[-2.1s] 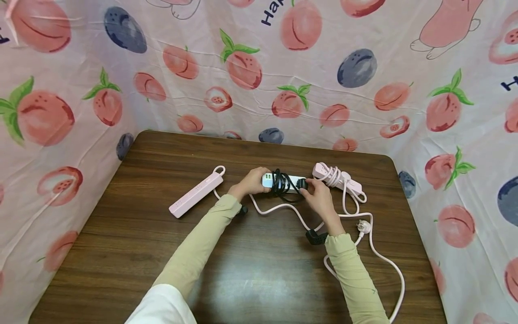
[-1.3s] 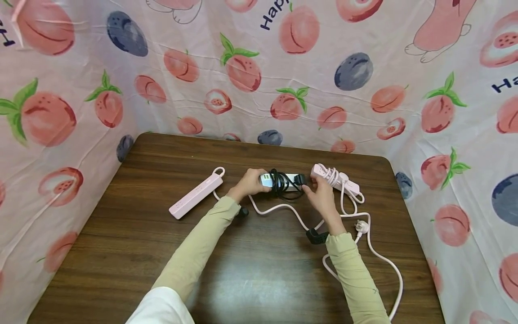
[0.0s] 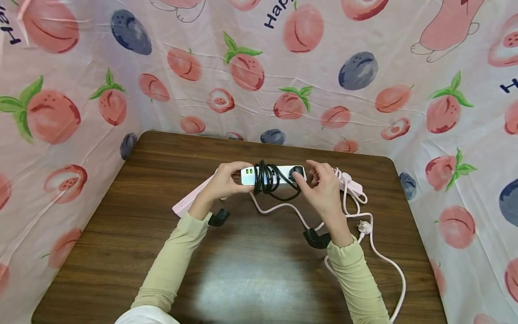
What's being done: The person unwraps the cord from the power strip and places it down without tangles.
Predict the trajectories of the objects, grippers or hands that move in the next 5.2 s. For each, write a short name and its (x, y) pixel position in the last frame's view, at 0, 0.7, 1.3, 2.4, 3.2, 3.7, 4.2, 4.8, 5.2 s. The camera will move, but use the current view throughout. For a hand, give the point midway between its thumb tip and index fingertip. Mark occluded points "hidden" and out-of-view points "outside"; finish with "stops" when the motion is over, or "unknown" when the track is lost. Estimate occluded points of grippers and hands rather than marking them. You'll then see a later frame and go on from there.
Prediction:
white power strip with black cord: (274, 176) (273, 176) (276, 179) (278, 184) (280, 185) (279, 183) (279, 183) (278, 177) (277, 182)
left hand: (245, 179) (244, 177) (247, 180) (251, 184) stops
right hand: (290, 169) (283, 175) (287, 179) (288, 186) (289, 189) (289, 183) (290, 183) (290, 177) (290, 183)

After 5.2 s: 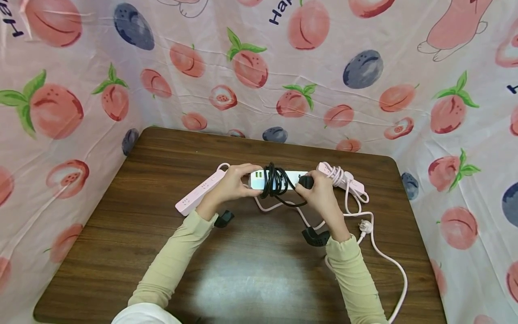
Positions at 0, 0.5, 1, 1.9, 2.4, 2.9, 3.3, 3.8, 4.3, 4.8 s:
white power strip with black cord: (280, 180) (277, 174) (269, 163) (273, 177) (265, 171) (264, 177) (258, 165) (258, 165) (260, 174) (252, 170)
left hand: (254, 181) (250, 178) (240, 169) (242, 180) (234, 175) (234, 179) (229, 170) (228, 170) (230, 177) (222, 174)
right hand: (293, 182) (289, 176) (288, 196) (317, 170) (315, 187) (339, 163) (318, 191) (335, 181) (390, 172) (405, 195)

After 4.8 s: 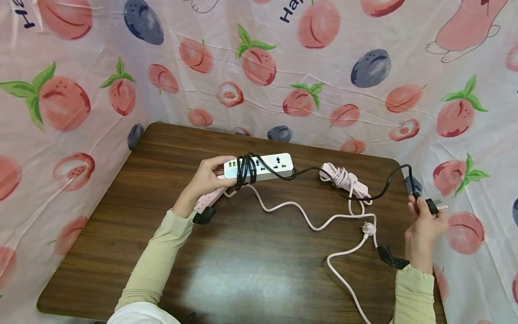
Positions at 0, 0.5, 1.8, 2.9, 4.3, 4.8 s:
white power strip with black cord: (258, 167) (252, 160) (259, 165) (261, 176) (260, 184) (249, 173)
left hand: (228, 171) (222, 165) (229, 169) (229, 177) (228, 182) (221, 176)
right hand: (410, 196) (382, 220) (320, 187) (274, 174) (318, 151) (355, 154)

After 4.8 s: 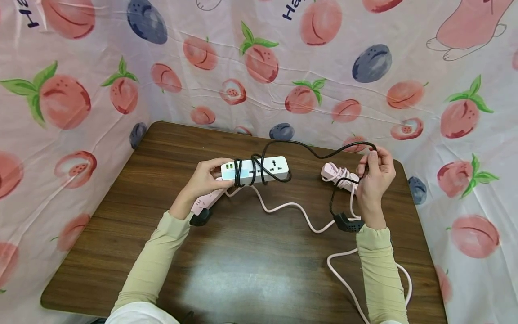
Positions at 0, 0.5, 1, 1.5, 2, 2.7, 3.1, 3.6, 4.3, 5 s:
white power strip with black cord: (254, 170) (250, 157) (242, 151) (246, 156) (248, 157) (255, 161) (254, 167) (257, 174) (252, 167) (243, 159)
left hand: (226, 173) (221, 164) (214, 159) (216, 162) (218, 163) (224, 166) (224, 170) (228, 175) (222, 170) (216, 165)
right hand: (359, 149) (347, 178) (344, 190) (348, 194) (337, 219) (286, 188) (277, 185) (308, 177) (305, 178) (357, 198)

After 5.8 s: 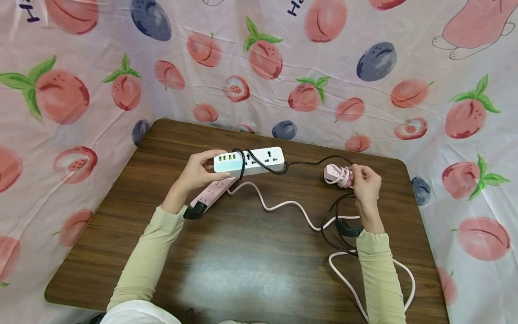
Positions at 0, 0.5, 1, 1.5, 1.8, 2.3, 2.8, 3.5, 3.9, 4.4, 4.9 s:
white power strip with black cord: (249, 162) (246, 169) (252, 177) (243, 181) (249, 180) (245, 189) (239, 176) (238, 155) (244, 156) (249, 161) (249, 169)
left hand: (220, 165) (218, 172) (222, 177) (216, 179) (219, 179) (217, 185) (211, 176) (208, 161) (213, 162) (217, 166) (218, 171)
right hand: (341, 167) (403, 168) (386, 163) (426, 166) (393, 162) (407, 151) (433, 163) (337, 208) (318, 216) (259, 183) unknown

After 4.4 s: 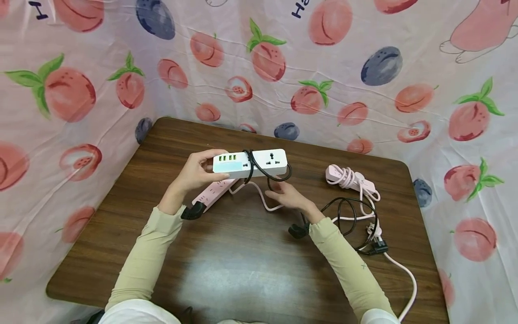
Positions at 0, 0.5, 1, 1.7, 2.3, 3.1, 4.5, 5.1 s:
white power strip with black cord: (250, 163) (250, 171) (253, 183) (249, 169) (244, 163) (237, 163) (180, 162) (183, 170)
left hand: (219, 167) (220, 172) (223, 179) (220, 172) (213, 167) (209, 166) (158, 169) (161, 177)

